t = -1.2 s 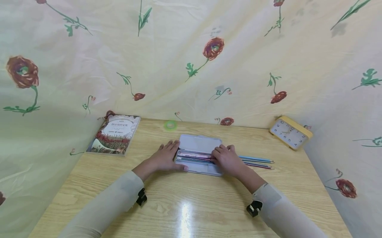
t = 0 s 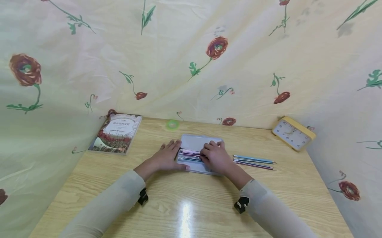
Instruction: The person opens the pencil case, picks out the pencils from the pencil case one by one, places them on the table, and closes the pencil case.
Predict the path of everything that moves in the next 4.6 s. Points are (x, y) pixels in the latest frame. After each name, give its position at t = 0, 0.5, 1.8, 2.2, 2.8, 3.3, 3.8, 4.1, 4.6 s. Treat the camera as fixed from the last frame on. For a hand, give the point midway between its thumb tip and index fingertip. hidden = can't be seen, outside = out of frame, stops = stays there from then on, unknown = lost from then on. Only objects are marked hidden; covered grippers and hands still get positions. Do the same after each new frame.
pink and black striped pencil: (199, 155) (201, 155) (228, 156) (249, 162) (251, 166) stops
right hand: (207, 156) (211, 155) (246, 160) (256, 165) (258, 168) (259, 168) (254, 167) (240, 163) (222, 163)

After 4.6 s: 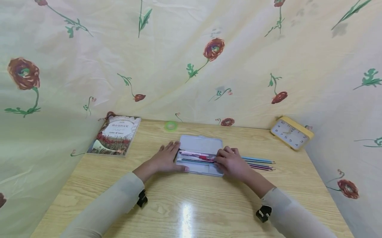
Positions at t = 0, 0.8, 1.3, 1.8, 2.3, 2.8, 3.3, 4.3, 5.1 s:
blue and black striped pencil: (199, 161) (199, 160) (198, 159) (198, 158) (201, 158) (213, 156) (238, 163) (249, 167) (248, 167)
right hand: (221, 164) (216, 164) (204, 163) (202, 162) (210, 161) (224, 160) (243, 164) (255, 169) (252, 168)

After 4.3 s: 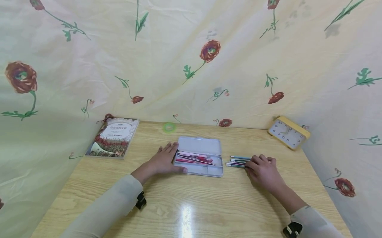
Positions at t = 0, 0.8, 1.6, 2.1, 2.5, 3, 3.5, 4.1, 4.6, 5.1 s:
pink and black striped pencil: (196, 160) (196, 160) (196, 160) (196, 159) (196, 160) (196, 160) (195, 158) (196, 157) (197, 157) (211, 156)
right hand: (253, 169) (249, 168) (215, 165) (215, 163) (214, 163) (206, 163) (198, 162) (200, 162) (210, 160) (225, 160)

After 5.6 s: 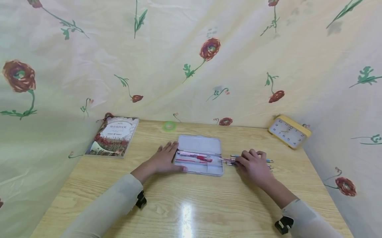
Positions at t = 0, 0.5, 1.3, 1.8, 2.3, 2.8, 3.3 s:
pink and black striped pencil: (238, 161) (247, 167) (247, 168) (249, 169) (253, 170) stops
right hand: (243, 163) (251, 168) (250, 169) (227, 151) (216, 140) (216, 140) (203, 161)

